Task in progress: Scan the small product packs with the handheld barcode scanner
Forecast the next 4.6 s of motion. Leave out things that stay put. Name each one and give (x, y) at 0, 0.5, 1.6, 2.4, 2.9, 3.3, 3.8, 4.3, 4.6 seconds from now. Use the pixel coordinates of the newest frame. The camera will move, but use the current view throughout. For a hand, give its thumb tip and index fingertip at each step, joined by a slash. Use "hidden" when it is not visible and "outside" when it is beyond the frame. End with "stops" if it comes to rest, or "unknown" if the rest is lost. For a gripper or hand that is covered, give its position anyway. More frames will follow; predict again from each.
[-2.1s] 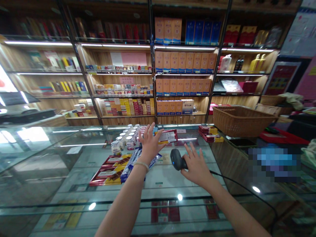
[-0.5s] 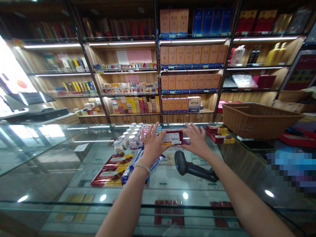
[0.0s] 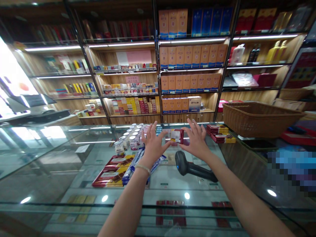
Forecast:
red and yellow snack pack: (173, 136) (171, 139) (173, 137) (175, 137) (173, 135) (173, 134) (189, 127) (207, 125) (214, 126)
left hand: (170, 142)/(167, 133) (173, 141)/(170, 141) (165, 136)/(163, 137) (166, 145)/(164, 129) (166, 145)/(162, 131) (167, 143)/(163, 131) (185, 134)/(180, 125) (204, 132)/(198, 124) (210, 133)/(203, 125)
right hand: (180, 142)/(181, 130) (174, 146)/(172, 134) (179, 143)/(181, 130) (182, 142)/(184, 130) (182, 139)/(187, 129) (182, 138)/(185, 132) (201, 129)/(201, 126) (219, 127)/(219, 124) (225, 127)/(225, 125)

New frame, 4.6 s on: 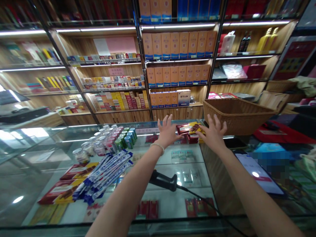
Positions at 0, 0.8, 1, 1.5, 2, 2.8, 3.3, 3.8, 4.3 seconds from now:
red and yellow snack pack: (188, 128) (195, 127) (195, 128) (194, 128) (195, 131) stops
left hand: (182, 137)/(177, 129) (195, 142)/(188, 134) (194, 142)/(188, 133) (196, 142)/(188, 134) (196, 142)/(187, 136) (167, 135)/(162, 122) (138, 142)/(134, 129) (105, 152)/(103, 139) (78, 167)/(77, 152)
right hand: (198, 131)/(199, 128) (207, 137)/(208, 135) (207, 137)/(208, 135) (207, 137)/(208, 137) (206, 138)/(208, 135) (179, 134)/(179, 122) (154, 138)/(155, 126) (126, 150)/(128, 138) (106, 164)/(108, 151)

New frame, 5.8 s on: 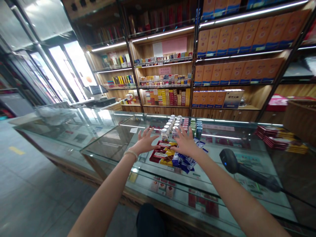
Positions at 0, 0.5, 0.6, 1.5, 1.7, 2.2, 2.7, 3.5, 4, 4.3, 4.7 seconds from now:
red and yellow snack pack: (166, 145) (166, 144) (167, 144) (165, 141) (164, 141) (166, 134) (185, 130) (219, 124) (221, 124) (222, 126) (224, 129)
left hand: (159, 148)/(159, 137) (160, 150)/(160, 140) (160, 150)/(160, 140) (157, 148)/(155, 137) (156, 147)/(155, 137) (159, 141)/(155, 129) (175, 136)/(172, 124) (206, 130)/(203, 118) (209, 129)/(207, 117) (209, 133)/(207, 116) (214, 138)/(217, 122)
right hand: (170, 147)/(174, 140) (170, 149)/(176, 143) (170, 149)/(176, 143) (172, 148)/(174, 137) (172, 148)/(173, 136) (175, 139)/(175, 127) (193, 136)/(194, 123) (227, 131)/(229, 119) (230, 131)/(232, 120) (230, 133)/(233, 121) (228, 136)/(230, 124)

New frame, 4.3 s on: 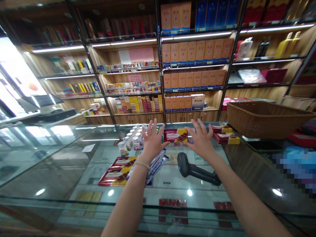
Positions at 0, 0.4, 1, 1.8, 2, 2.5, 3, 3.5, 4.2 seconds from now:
black handheld barcode scanner: (195, 170) (195, 170) (195, 170) (195, 170) (195, 170) (195, 170) (195, 170) (195, 170) (192, 152)
red and yellow snack pack: (176, 135) (176, 138) (174, 139) (178, 142) (178, 140) (179, 138) (177, 138) (176, 137) (172, 134)
left hand: (168, 142)/(164, 126) (173, 147)/(172, 131) (174, 144)/(171, 132) (179, 150)/(176, 134) (179, 149)/(171, 129) (176, 149)/(173, 129) (175, 145)/(170, 131) (171, 144)/(169, 131) (167, 142)/(164, 129)
right hand: (185, 140)/(186, 129) (182, 144)/(183, 132) (180, 147)/(177, 131) (182, 146)/(182, 132) (183, 145)/(184, 131) (187, 143)/(186, 132) (185, 143)/(184, 128) (185, 176)/(188, 151) (193, 158)/(192, 150)

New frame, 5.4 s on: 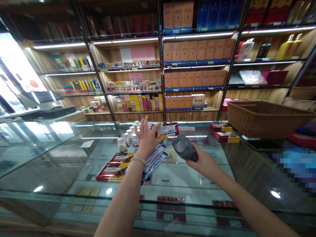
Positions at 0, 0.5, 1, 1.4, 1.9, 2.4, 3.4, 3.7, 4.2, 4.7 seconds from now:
black handheld barcode scanner: (187, 151) (189, 151) (186, 158) (187, 159) (190, 162) stops
red and yellow snack pack: (168, 130) (169, 130) (169, 131) (169, 131) (169, 132) (171, 133) (176, 133) (175, 133) (173, 132) (172, 134)
right hand: (187, 160)/(186, 149) (192, 158)/(190, 150) (187, 164)/(187, 156) (187, 166)/(185, 153) (183, 141)/(185, 126) (180, 139)/(182, 124) (182, 140)/(185, 129) (180, 141)/(182, 129) (175, 141)/(175, 131) (172, 142)/(172, 132)

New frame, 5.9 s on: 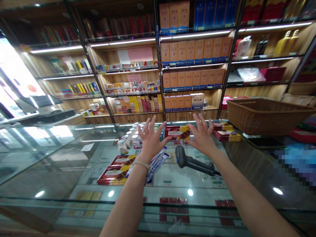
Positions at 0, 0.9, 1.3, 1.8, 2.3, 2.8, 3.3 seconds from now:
red and yellow snack pack: (177, 132) (176, 131) (174, 131) (177, 124) (192, 122) (212, 120) (223, 123)
left hand: (168, 136)/(164, 123) (165, 139)/(164, 126) (166, 140)/(163, 126) (171, 134)/(166, 121) (186, 131)/(181, 120) (206, 129)/(201, 119) (217, 131)/(212, 121)
right hand: (186, 137)/(187, 127) (186, 135)/(190, 128) (185, 135)/(187, 128) (189, 128)/(189, 121) (204, 126)/(203, 119) (225, 124)/(223, 118) (236, 126)/(234, 120)

